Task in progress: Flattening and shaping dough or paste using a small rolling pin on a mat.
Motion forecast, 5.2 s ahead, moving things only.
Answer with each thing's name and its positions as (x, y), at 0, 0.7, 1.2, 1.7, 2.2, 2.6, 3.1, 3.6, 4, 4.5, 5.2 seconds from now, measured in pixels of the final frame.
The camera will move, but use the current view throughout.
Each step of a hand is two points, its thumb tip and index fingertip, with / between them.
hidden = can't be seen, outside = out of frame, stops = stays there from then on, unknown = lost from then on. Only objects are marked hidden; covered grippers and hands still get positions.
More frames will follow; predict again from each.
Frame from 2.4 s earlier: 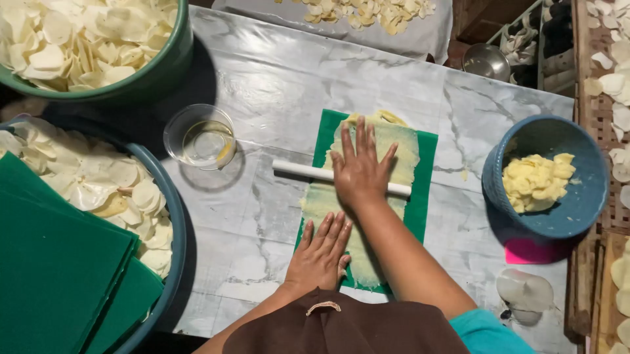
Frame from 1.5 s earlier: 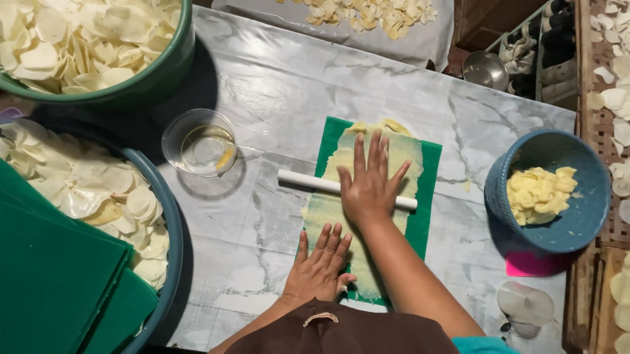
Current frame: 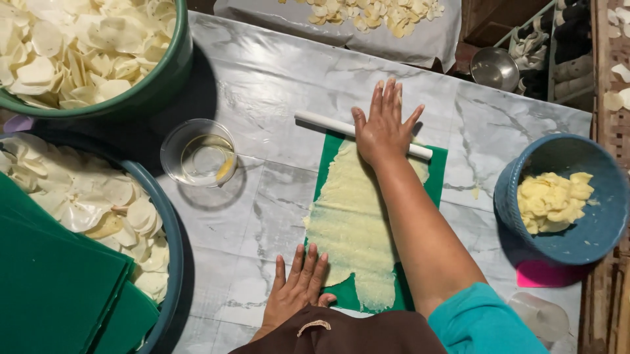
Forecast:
white rolling pin: (363, 135) (360, 139) (346, 189) (355, 206) (356, 225) (353, 229) (351, 239) (349, 264) (349, 303) (355, 289) (330, 234)
left hand: (334, 295)/(324, 255) (333, 295)/(323, 254) (331, 304)/(317, 263) (321, 206)/(306, 171) (326, 223)/(317, 189) (325, 194)/(318, 160) (319, 197)/(305, 160) (317, 253)/(310, 219) (296, 315)/(313, 290) (313, 289)/(328, 276) (302, 263)/(302, 240)
right hand: (358, 108)/(383, 84) (346, 119)/(381, 90) (376, 207)/(372, 190) (404, 197)/(406, 178) (383, 232)/(402, 203) (392, 211)/(407, 184) (397, 211)/(416, 187) (387, 262)/(398, 233) (396, 328)/(394, 312) (419, 337)/(424, 317) (543, 236)/(576, 223)

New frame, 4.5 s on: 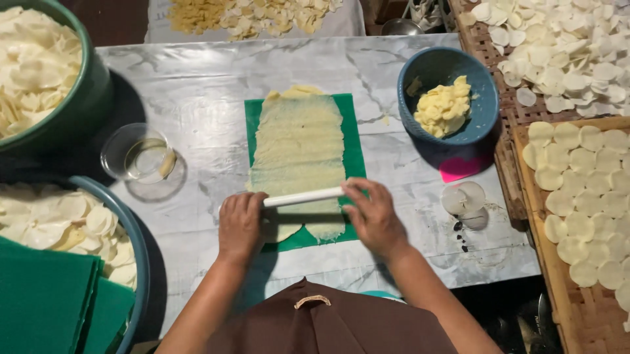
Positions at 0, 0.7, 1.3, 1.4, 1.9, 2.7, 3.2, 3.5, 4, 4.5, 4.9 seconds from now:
white rolling pin: (293, 199) (264, 165) (262, 163) (260, 162) (249, 162) stops
small lump of yellow dough: hidden hidden hidden hidden (458, 101) (467, 95) (477, 91) (499, 81) (508, 66) (340, 157) (344, 165)
left hand: (261, 212)/(267, 194) (242, 192)/(234, 169) (246, 182)/(235, 169) (244, 174)/(228, 161) (407, 147)/(428, 111) (418, 126)/(418, 126) (414, 129)/(414, 131) (413, 129)/(413, 130) (406, 134)/(425, 111) (253, 169)/(248, 149) (240, 180)/(235, 166)
right hand: (344, 205)/(341, 187) (447, 119)/(466, 99) (447, 124)/(467, 101) (456, 121)/(465, 100) (457, 114)/(461, 106) (470, 98)/(467, 91) (474, 99)/(478, 94) (505, 86)/(508, 81) (520, 111)/(522, 71) (339, 172)/(347, 159) (351, 169)/(351, 161)

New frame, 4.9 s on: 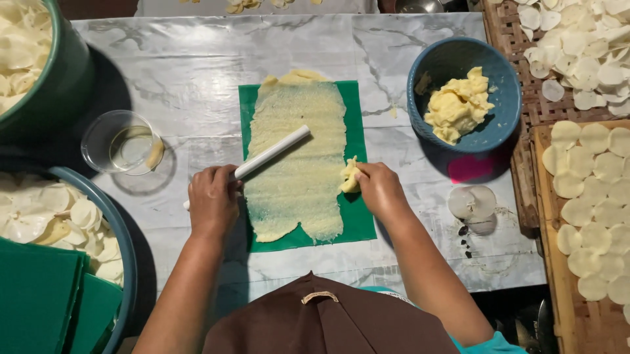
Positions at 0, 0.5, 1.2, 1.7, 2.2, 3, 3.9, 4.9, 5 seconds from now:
white rolling pin: (247, 168) (305, 200) (302, 191) (344, 176) (346, 178) (345, 179) (334, 199) (329, 207) (329, 198)
left hand: (240, 183)/(235, 169) (288, 214)/(291, 199) (292, 200)/(298, 183) (319, 178)/(327, 166) (323, 182)/(331, 162) (333, 173)/(333, 143) (316, 184)/(318, 158) (295, 217)/(311, 191) (296, 209)/(312, 185)
right hand: (358, 176)/(357, 167) (359, 183)/(370, 174) (367, 195)/(354, 169) (386, 187)/(379, 169) (392, 191)/(389, 170) (374, 187)/(401, 168) (373, 193)/(379, 198) (363, 223)/(362, 206) (367, 218)/(363, 197)

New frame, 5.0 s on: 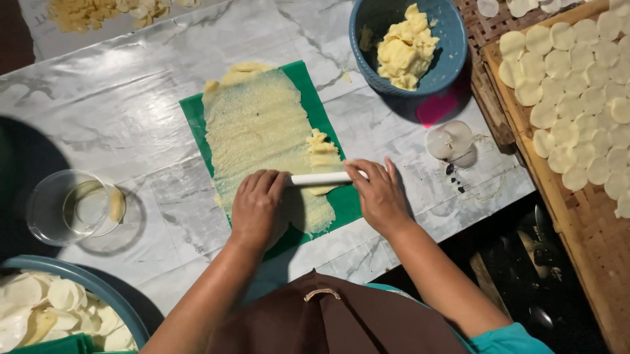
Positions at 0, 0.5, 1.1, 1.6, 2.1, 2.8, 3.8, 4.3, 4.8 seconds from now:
white rolling pin: (310, 179) (304, 150) (304, 145) (302, 153) (303, 142) (304, 163) (305, 154) (304, 155) (310, 161)
left hand: (281, 201)/(288, 172) (286, 120)/(266, 89) (285, 148)/(266, 113) (297, 189)/(274, 151) (298, 195)/(275, 159) (276, 170)/(266, 135) (285, 138)/(267, 104) (275, 137)/(262, 105) (278, 129)/(261, 99)
right hand: (354, 185)/(344, 166) (316, 118)/(333, 82) (336, 141)/(347, 105) (332, 163)/(341, 128) (277, 119)/(279, 88) (355, 171)/(343, 157) (343, 154)/(332, 135) (327, 145)/(340, 114) (337, 120)/(348, 135)

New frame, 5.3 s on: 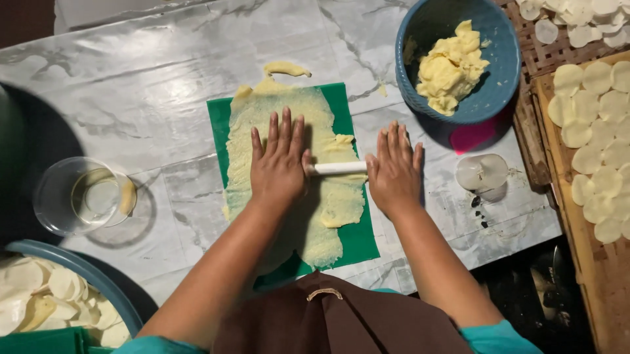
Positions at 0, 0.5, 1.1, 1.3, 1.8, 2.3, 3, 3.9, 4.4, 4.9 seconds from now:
white rolling pin: (335, 168) (333, 162) (333, 160) (333, 123) (331, 145) (333, 167) (334, 177) (341, 216) (345, 235) (355, 200)
left hand: (309, 151)/(300, 117) (329, 222)/(312, 182) (338, 237)/(313, 190) (339, 236)/(312, 187) (249, 207)/(266, 164) (310, 142)/(293, 113) (312, 138)/(298, 102) (319, 210)/(312, 175) (327, 219)/(317, 185) (318, 209)/(326, 185)
right hand: (370, 156)/(384, 131) (310, 168)/(309, 137) (312, 158)/(316, 125) (301, 82)/(314, 44) (379, 152)/(363, 141) (355, 160)/(368, 132) (367, 145)/(382, 121) (367, 207)/(376, 178) (367, 219)/(376, 190) (384, 209)/(378, 193)

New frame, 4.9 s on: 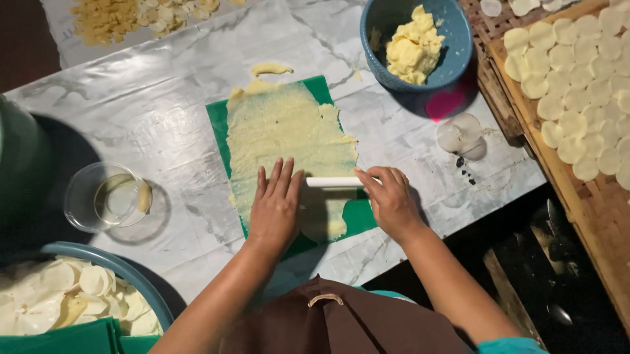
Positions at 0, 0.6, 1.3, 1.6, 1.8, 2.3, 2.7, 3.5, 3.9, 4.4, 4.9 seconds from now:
white rolling pin: (333, 182) (323, 150) (320, 150) (320, 149) (310, 112) (306, 108) (297, 91) (294, 107) (289, 84) (290, 91) (282, 65)
curved strip of dough: (271, 68) (257, 53) (289, 70) (269, 29) (269, 29) (269, 29) (269, 29) (269, 29) (269, 29) (269, 29) hidden
left hand: (299, 196)/(302, 170) (306, 155)/(292, 122) (301, 162)/(293, 127) (293, 162)/(292, 145) (280, 114)/(282, 106) (288, 121)/(274, 86) (274, 67)/(255, 37) (278, 117)/(266, 83) (256, 53)/(236, 23) (259, 68)/(235, 36) (253, 15)/(239, 6)
right hand: (363, 187)/(354, 172) (270, 68)/(267, 49) (314, 101)/(324, 92) (338, 96)/(336, 98) (326, 102)/(332, 94) (322, 115)/(332, 79) (304, 59)/(322, 28) (314, 96)/(317, 70) (293, 33)/(303, 0) (309, 77)/(314, 38) (294, 19)/outside

